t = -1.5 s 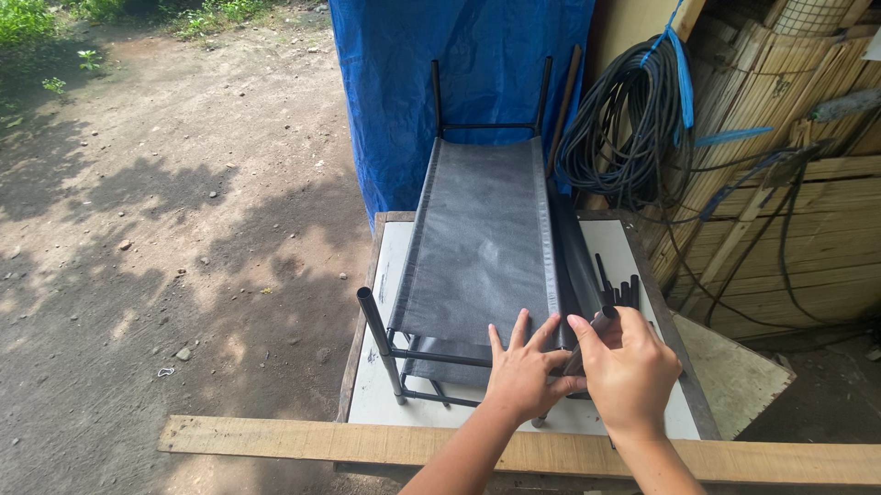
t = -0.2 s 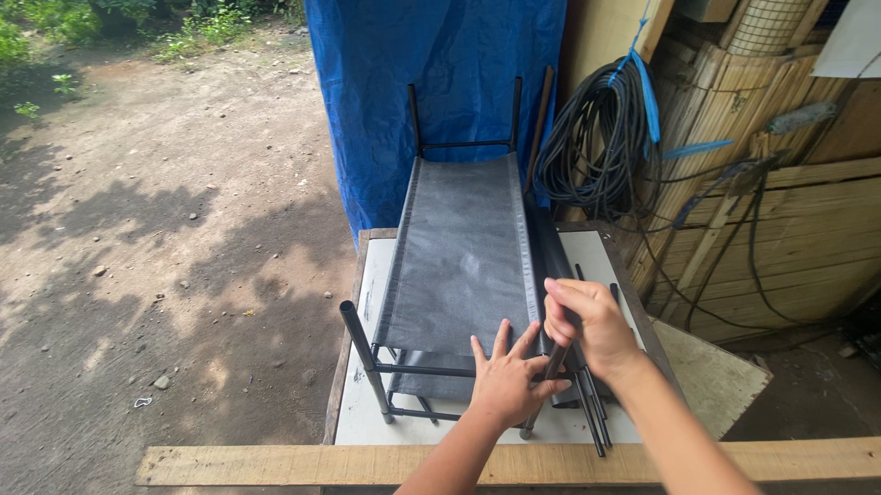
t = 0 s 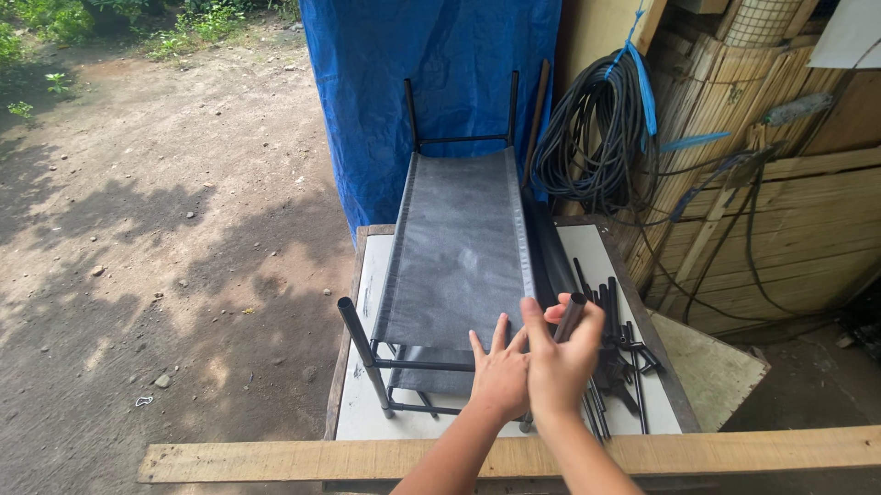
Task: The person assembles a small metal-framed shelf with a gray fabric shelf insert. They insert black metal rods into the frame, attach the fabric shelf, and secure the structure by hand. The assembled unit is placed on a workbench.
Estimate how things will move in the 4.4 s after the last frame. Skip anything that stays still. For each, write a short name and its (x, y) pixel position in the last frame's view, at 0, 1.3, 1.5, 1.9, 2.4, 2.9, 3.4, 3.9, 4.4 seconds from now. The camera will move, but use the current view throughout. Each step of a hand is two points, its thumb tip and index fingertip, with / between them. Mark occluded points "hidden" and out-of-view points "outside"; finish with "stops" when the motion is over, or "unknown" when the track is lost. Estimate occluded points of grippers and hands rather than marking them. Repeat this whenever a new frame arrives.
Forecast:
black frame rack with gray fabric shelves: (457, 264) (444, 256) (444, 256) (447, 256) (459, 262) (457, 258) (459, 261) (452, 260) (431, 264)
short black tube: (567, 323) (481, 294) (430, 329) (352, 341) (367, 316) (366, 336) (424, 337) (402, 328) (461, 350)
short black tube: (355, 331) (355, 331) (355, 331) (347, 309) (363, 314) (353, 327) (358, 334) (350, 329) (357, 334)
left hand: (549, 381)/(549, 352) (486, 375)/(481, 355) (418, 376)/(393, 376) (389, 356)/(386, 353) (405, 364)/(408, 365) (402, 354)/(405, 366) (406, 358)/(409, 364) (401, 356)/(398, 345) (382, 309)/(375, 325)
right hand: (530, 298)/(559, 301) (440, 245)/(437, 256) (383, 284)/(375, 272) (327, 303)/(337, 304) (337, 288)/(349, 324) (328, 305)/(334, 320) (342, 311)/(364, 301) (326, 314)/(345, 288) (386, 371)/(392, 358)

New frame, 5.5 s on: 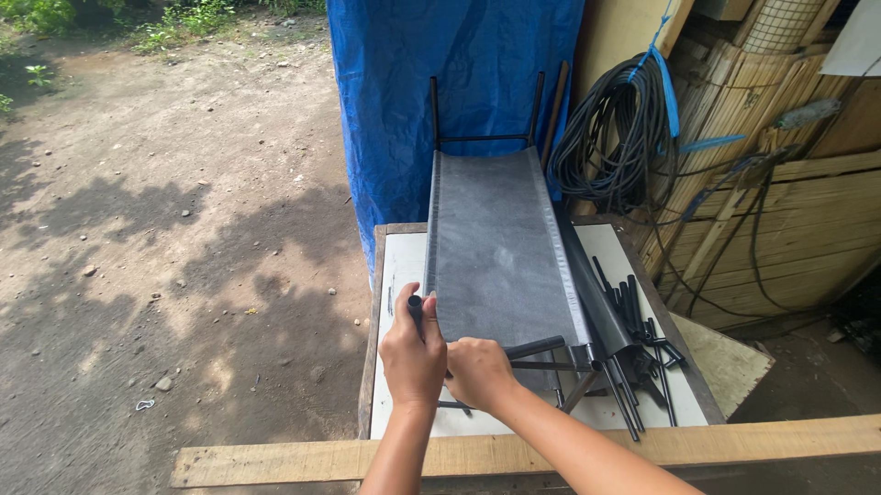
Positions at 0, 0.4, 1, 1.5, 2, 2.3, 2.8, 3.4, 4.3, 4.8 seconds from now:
short black tube: (507, 353) (486, 296) (286, 237) hidden hidden hidden hidden (410, 289) stops
short black tube: (417, 322) (411, 322) (397, 304) (397, 301) (403, 313) (406, 318) (409, 323) (406, 314) (404, 310) (413, 316)
left hand: (431, 299)/(420, 291) (432, 333)/(374, 297) (326, 229)/(335, 231) (415, 301)/(416, 314) (425, 336)/(418, 351) (415, 326)/(413, 348) (424, 334)/(415, 350) (411, 333)/(415, 327) (416, 332)/(415, 347) (416, 335)/(420, 346)
right hand: (443, 370)/(449, 370) (426, 270)/(464, 278) (376, 290)/(396, 269) (364, 265)/(386, 291) (363, 277)/(397, 300) (350, 286)/(382, 295) (400, 305)/(399, 302) (376, 289)/(396, 329) (372, 296)/(386, 317) (393, 296)/(405, 336)

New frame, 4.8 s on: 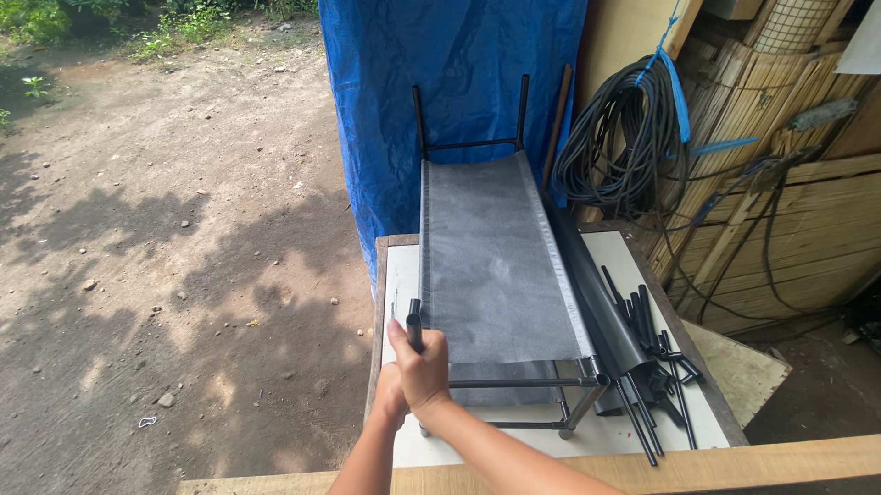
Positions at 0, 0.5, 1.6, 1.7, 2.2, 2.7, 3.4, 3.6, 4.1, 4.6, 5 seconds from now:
black frame rack with gray fabric shelves: (493, 272) (494, 270) (494, 276) (494, 276) (494, 276) (494, 276) (494, 276) (494, 276) (493, 265) (462, 236) (479, 220)
short black tube: (416, 305) (411, 305) (416, 298) (438, 291) (566, 204) (611, 268) (590, 277) (587, 280) (595, 287) (608, 298) (608, 298)
short black tube: (416, 341) (399, 333) (436, 268) (464, 271) (622, 224) (617, 265) (595, 275) (592, 278) (601, 284) (615, 294) (615, 294)
left hand: (420, 356)/(425, 367) (396, 343)/(416, 364) (430, 297)/(411, 299) (456, 296)/(447, 278) (538, 220)/(516, 179) (489, 256)/(480, 247) (473, 258)/(465, 252) (471, 259)/(463, 255) (430, 314)/(412, 331) (373, 278)/(369, 319) (347, 250)/(334, 277)
right hand: (393, 323)/(407, 365) (367, 348)/(394, 358) (399, 243)/(410, 240) (424, 242)/(431, 232) (591, 213)/(606, 226) (605, 285)/(638, 276) (583, 301)/(611, 278) (584, 296)/(612, 278) (568, 273)/(563, 289) (539, 289)/(542, 310) (647, 118)/(677, 111)

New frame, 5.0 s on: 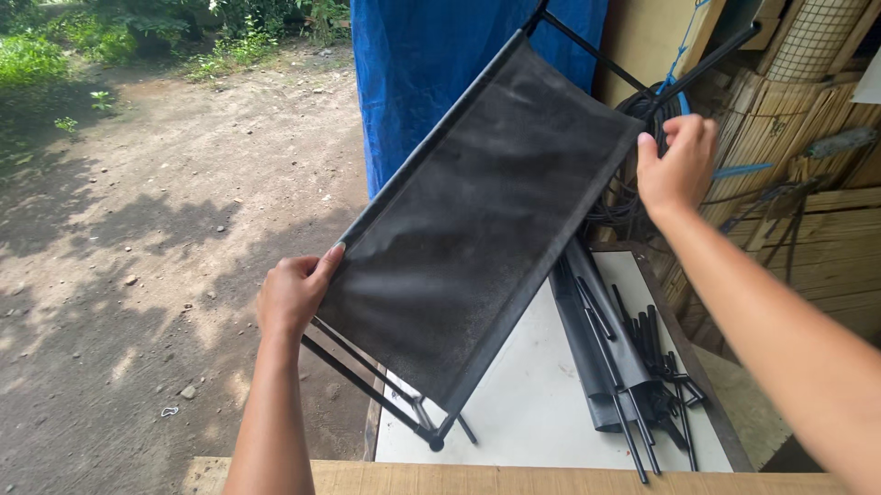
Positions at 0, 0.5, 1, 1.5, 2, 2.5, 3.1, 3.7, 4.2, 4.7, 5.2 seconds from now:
black frame rack with gray fabric shelves: (475, 234) (484, 270) (455, 243) (467, 227) (461, 169) (460, 218) (499, 267) (503, 276) (488, 277) (504, 293) (492, 278)
short black tube: (709, 62) (709, 62) (709, 62) (709, 62) (709, 62) (684, 233) (600, 215) (555, 204) (559, 159) (531, 174) (555, 168)
left hand: (337, 253)/(327, 279) (344, 254)/(320, 270) (351, 254)/(293, 241) (491, 246)/(479, 261) (536, 249)/(525, 240) (512, 223)/(507, 214) (548, 254)/(579, 296) (518, 267)/(550, 297) (521, 249)/(543, 252) (506, 239)/(507, 286) (524, 262)/(542, 270)
right hand: (638, 140)/(667, 134) (661, 134)/(678, 146) (654, 190)/(672, 206) (649, 266)/(647, 285) (650, 259)/(648, 277) (677, 246)/(710, 222) (649, 142)/(607, 175) (610, 96)/(568, 158) (555, 154)/(560, 172) (557, 139)/(525, 180) (557, 161)/(542, 188)

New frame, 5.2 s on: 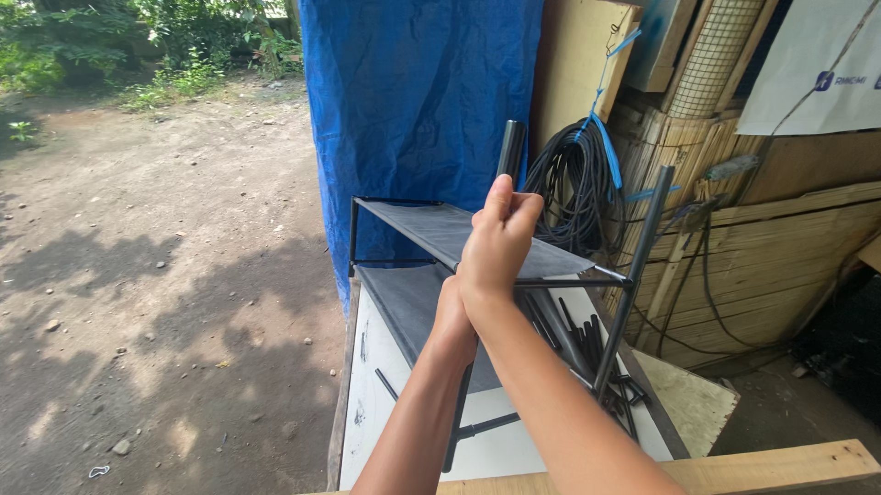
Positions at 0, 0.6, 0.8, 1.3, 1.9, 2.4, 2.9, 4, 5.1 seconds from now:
black frame rack with gray fabric shelves: (454, 289) (464, 297) (455, 292) (461, 291) (465, 296) (444, 287) (419, 287) (432, 285) (430, 293)
short black tube: (504, 186) (476, 195) (480, 190) (487, 190) (542, 190) (617, 212) (579, 218) (561, 178) (563, 160)
short black tube: (650, 223) (650, 223) (650, 223) (650, 223) (650, 223) (603, 208) (567, 221) (543, 226) (544, 222)
left hand: (482, 268)/(498, 274) (457, 254)/(463, 292) (457, 250)/(474, 276) (464, 256)/(481, 286) (435, 262)/(461, 288) (339, 219)/(357, 253) (499, 257)/(552, 295) (515, 255)/(534, 290) (515, 268)/(545, 301)
right hand: (503, 176)/(493, 200) (490, 159)/(480, 201) (490, 159)/(480, 177) (508, 139)/(484, 166) (513, 148)/(514, 160) (615, 168)/(610, 179) (583, 170)/(573, 182) (516, 197)/(555, 206) (526, 179)/(533, 189)

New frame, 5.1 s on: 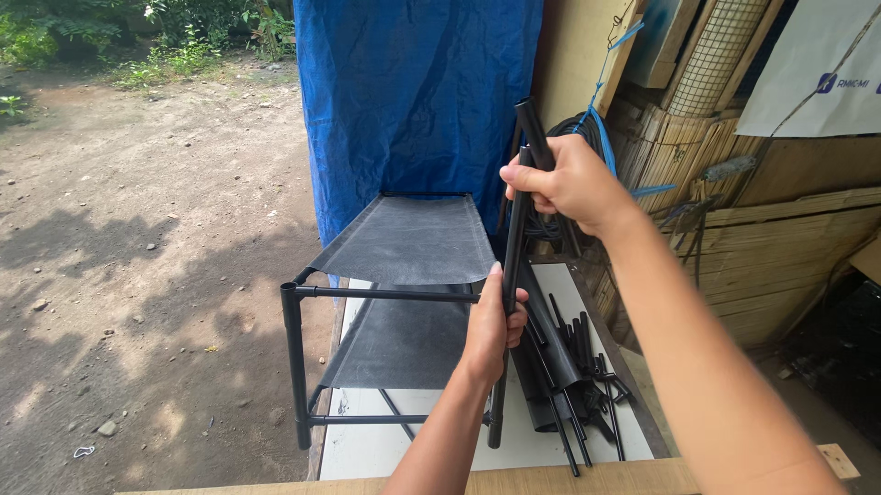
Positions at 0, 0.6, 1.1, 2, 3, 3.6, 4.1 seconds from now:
short black tube: (541, 154) (546, 172) (566, 188) (536, 150) (498, 234) (469, 282) (482, 256)
short black tube: (518, 220) (524, 230) (525, 218) (516, 228) (489, 300) (476, 305) (478, 272)
left hand: (494, 265)/(524, 299) (506, 259)/(523, 288) (502, 264)/(517, 297) (495, 275)/(508, 307) (482, 281)/(483, 281) (471, 287)/(482, 282) (440, 282)/(472, 285)
right hand: (504, 172)/(513, 183) (503, 192)/(546, 189) (525, 184)/(518, 189) (514, 173)/(535, 183) (510, 224)/(505, 221) (493, 317)/(458, 272) (520, 297)/(496, 249)

